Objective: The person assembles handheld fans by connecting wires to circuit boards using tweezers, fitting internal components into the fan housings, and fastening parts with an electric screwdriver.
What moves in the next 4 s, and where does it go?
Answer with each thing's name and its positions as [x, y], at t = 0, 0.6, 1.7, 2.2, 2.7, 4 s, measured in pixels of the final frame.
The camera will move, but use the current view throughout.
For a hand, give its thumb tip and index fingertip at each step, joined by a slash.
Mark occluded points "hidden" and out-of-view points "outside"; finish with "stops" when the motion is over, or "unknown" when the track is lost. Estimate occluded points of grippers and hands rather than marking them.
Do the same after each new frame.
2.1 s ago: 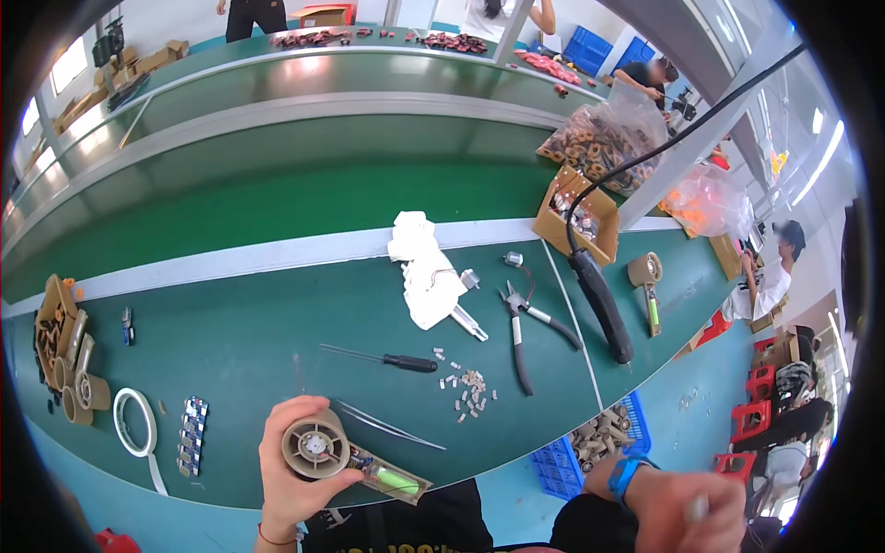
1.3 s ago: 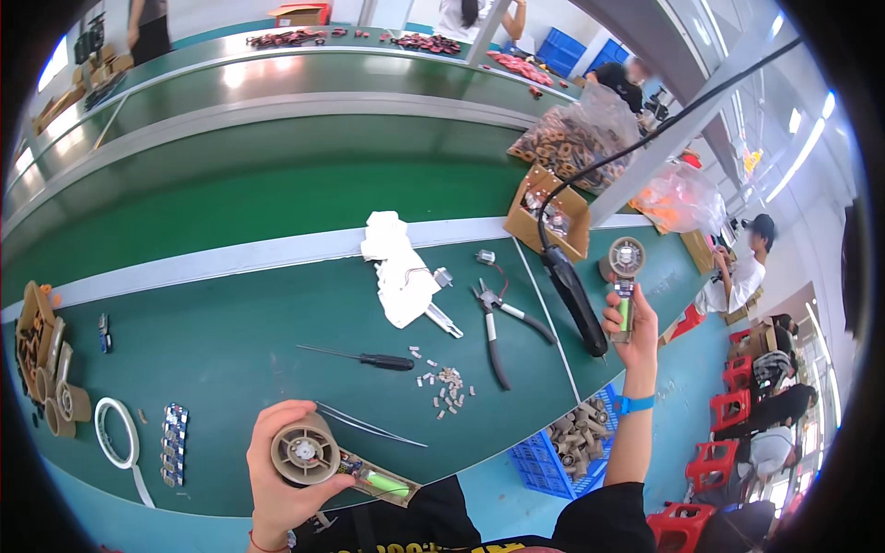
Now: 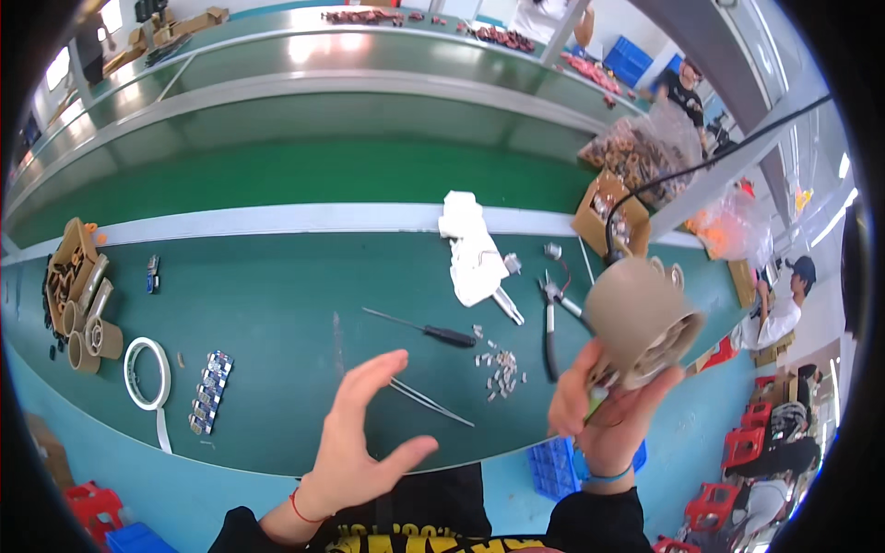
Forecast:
beige handheld fan housing with green battery: [631, 348] [513, 313] [519, 329] [530, 330] [624, 477] [413, 425]
small blue circuit board: [457, 393] [509, 329] [514, 357] [522, 355] hidden hidden
left hand: [433, 446]/[398, 365] [388, 426]/[376, 384] [386, 426]/[376, 388] [382, 426]/[378, 386] [397, 422]/[390, 390] [295, 330]/[385, 300]
right hand: [687, 364]/[564, 355] [537, 316]/[472, 298] [546, 335]/[470, 319] [580, 327]/[478, 332] [693, 546]/[692, 516] [448, 434]/[388, 456]

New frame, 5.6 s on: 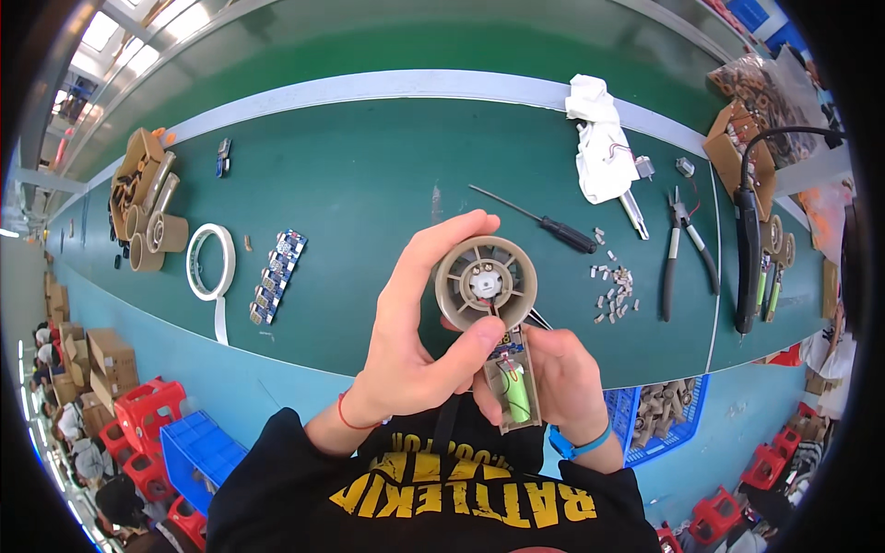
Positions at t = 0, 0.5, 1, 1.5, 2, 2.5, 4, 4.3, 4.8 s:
beige handheld fan housing with green battery: [498, 322] [427, 310] [432, 291] [427, 290] [444, 285] [448, 292] [454, 270] stops
metal tweezers: [541, 321] [541, 321] [541, 321] [541, 321] [541, 321] [541, 321] [508, 301] [492, 297] [484, 298]
small blue circuit board: [506, 341] [440, 330] [445, 306] [438, 304] [451, 300] [448, 307] [448, 289] [441, 292] [448, 293]
left hand: [489, 329]/[477, 223] [435, 325]/[413, 234] [426, 296]/[401, 204] [425, 292]/[391, 205] [423, 286]/[389, 203] [448, 334]/[432, 299] [464, 312]/[427, 288] [457, 314]/[423, 294] [459, 315]/[421, 304]
right hand: [537, 310]/[463, 342] [509, 365]/[499, 326] [669, 488]/[674, 473] [734, 527]/[734, 501] [564, 409]/[583, 404] [464, 351]/[460, 321] [521, 310]/[508, 293] [501, 301]/[489, 288] [483, 292]/[479, 308]

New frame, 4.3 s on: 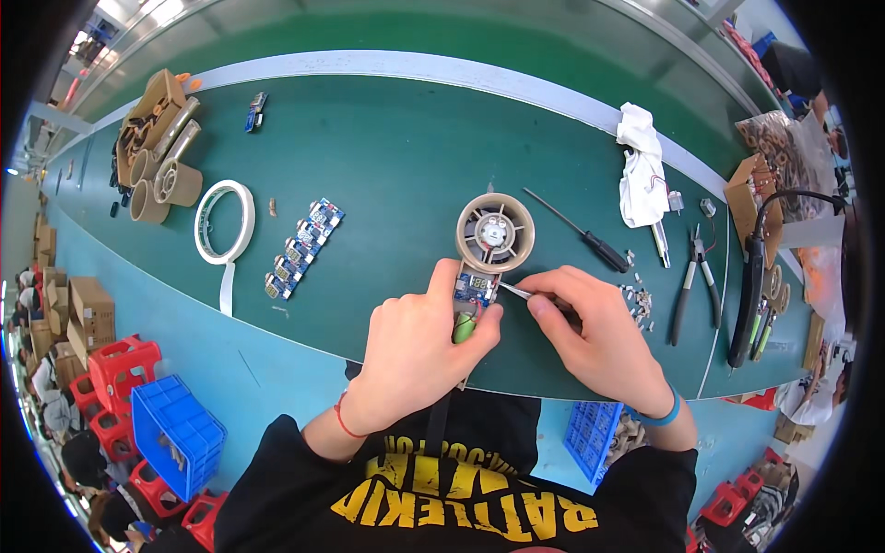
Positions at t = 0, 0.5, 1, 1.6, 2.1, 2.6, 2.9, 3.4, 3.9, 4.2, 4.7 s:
beige handheld fan housing with green battery: [484, 268] [491, 268] [491, 270] [493, 272] [498, 272] [508, 275] [502, 275] [486, 273] [490, 292] [504, 272] [506, 277]
metal tweezers: [536, 299] [530, 299] [559, 299] [551, 322] [517, 313] [526, 320] [528, 326] [550, 259] [541, 287] stops
black corded electric screwdriver: [748, 300] [748, 300] [748, 300] [748, 300] [748, 300] [748, 300] [748, 300] [748, 300] [745, 303] [773, 296] [639, 381]
small blue circuit board: [476, 286] [483, 289] [483, 290] [485, 292] [493, 291] [501, 295] [496, 294] [478, 286] [480, 308] [494, 283] [495, 289]
left hand: [489, 311]/[457, 286] [491, 313]/[454, 296] [490, 312]/[455, 293] [501, 324]/[466, 279] [501, 322]/[467, 280] [499, 331]/[468, 280] [501, 332]/[465, 281] [479, 323]/[474, 292] [483, 346]/[462, 320] [487, 326]/[467, 300] [485, 330]/[455, 306]
right hand: [538, 303]/[527, 290] [523, 292]/[513, 308] [558, 302]/[562, 300] [561, 331]/[548, 310] [522, 323]/[518, 309] [515, 321]/[512, 328] [527, 331]/[529, 324] [581, 301]/[591, 250] [740, 280]/[751, 273] [805, 286]/[779, 245] [738, 498]/[750, 350]

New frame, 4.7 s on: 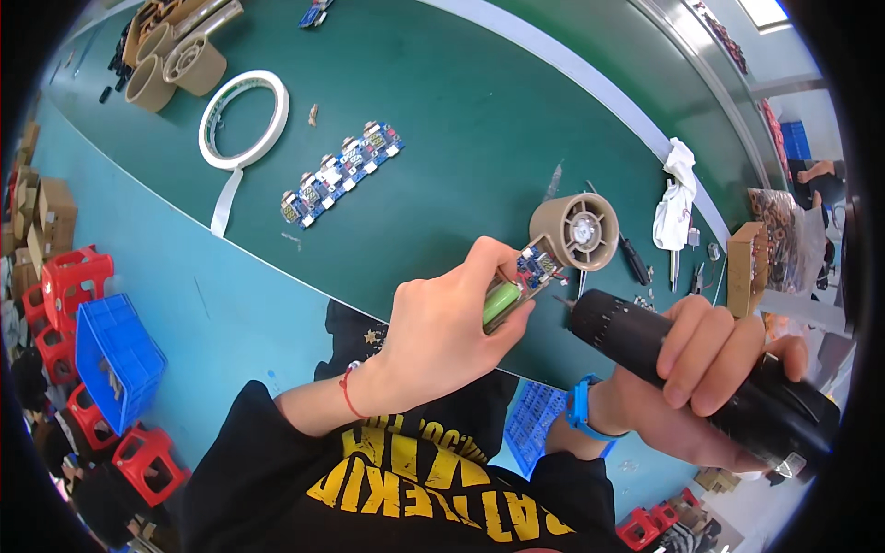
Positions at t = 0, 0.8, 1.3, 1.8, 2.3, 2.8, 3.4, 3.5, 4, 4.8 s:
beige handheld fan housing with green battery: [550, 257] [560, 252] [559, 250] [552, 239] [549, 233] [542, 243] [539, 246] [538, 246] [547, 243] [549, 237]
black corded electric screwdriver: [698, 376] [681, 326] [686, 316] [721, 339] [710, 360] [732, 345] [724, 323] stops
left hand: [514, 306]/[497, 274] [524, 307]/[514, 267] [526, 304]/[513, 268] [529, 298]/[528, 228] [553, 315]/[564, 298] [525, 293]/[514, 232] [512, 295]/[505, 252] [514, 299]/[507, 255] [515, 304]/[509, 246] [517, 295]/[512, 243]
right hand: [760, 474]/[792, 358] [762, 456]/[742, 305] [768, 459]/[734, 303] [794, 404]/[790, 321] [772, 407]/[771, 338] [762, 336]/[749, 316] [541, 298]/[549, 284] [530, 292]/[540, 282] [524, 276]/[536, 261] [528, 265]/[536, 248]

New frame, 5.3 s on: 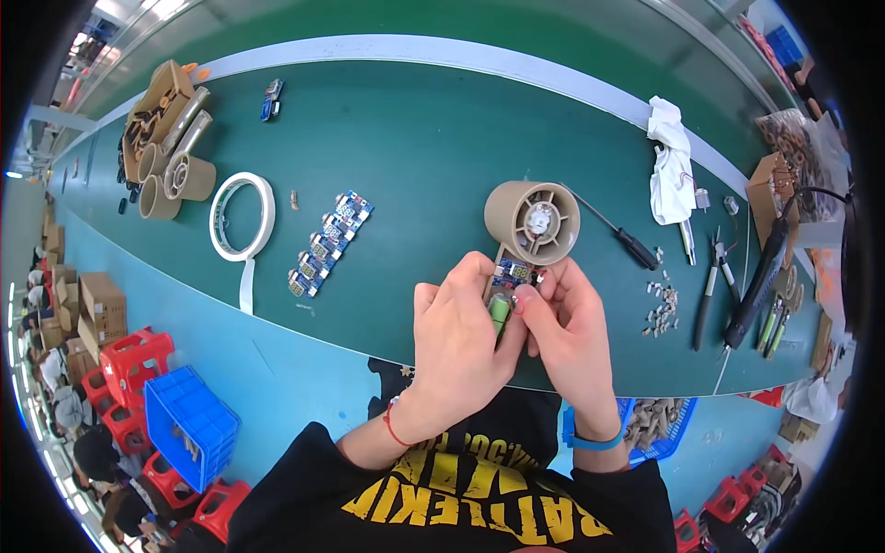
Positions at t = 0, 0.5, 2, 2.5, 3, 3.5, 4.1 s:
beige handheld fan housing with green battery: [521, 256] [516, 254] [496, 217] stops
metal tweezers: [572, 279] [572, 279] [572, 279] [572, 280] [563, 383] [560, 343] [624, 360]
small blue circuit board: [514, 274] [508, 274] [526, 347] [501, 347] [516, 340] [512, 346] [522, 327]
left hand: [516, 308]/[492, 267] [514, 302]/[489, 268] [523, 366]/[534, 330] [495, 358]/[505, 334] [514, 355]/[528, 325] [510, 359]/[527, 329] [517, 341]/[532, 310]
right hand: [520, 290]/[528, 288] [518, 293]/[527, 288] [570, 334]/[563, 308] [592, 279]/[579, 262] [595, 360]/[583, 330] [583, 343]/[571, 298] [635, 356]/[580, 340]

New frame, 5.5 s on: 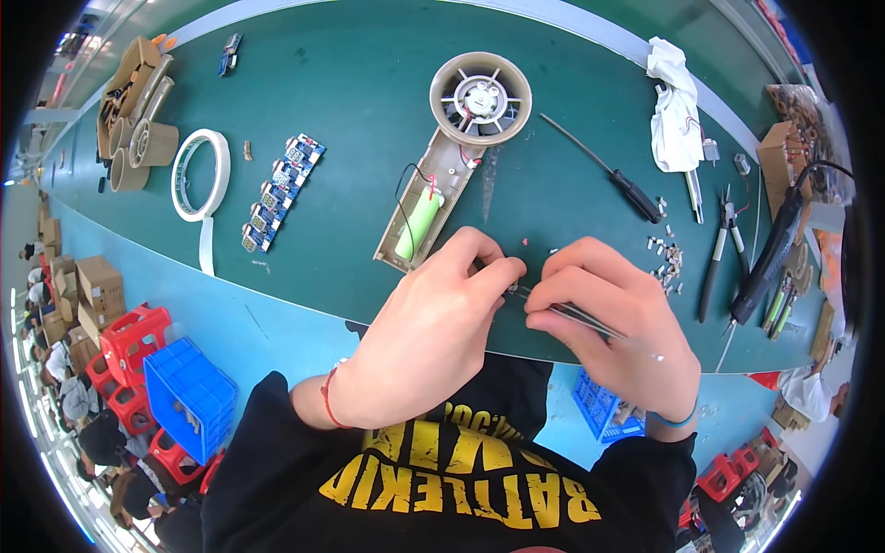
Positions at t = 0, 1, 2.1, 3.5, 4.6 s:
metal tweezers: [586, 321] hidden [602, 317] [591, 245] hidden
small blue circuit board: [503, 286] hidden [508, 270] [506, 258] hidden
left hand: [495, 302]/[522, 275] [484, 286]/[509, 259] [497, 289]/[520, 258] [507, 276]/[514, 245] [512, 279]/[509, 256]
right hand: [538, 331]/[541, 312] [520, 336]/[516, 302] [555, 317]/[559, 303] [543, 318]/[542, 297] [259, 132]/[266, 132]

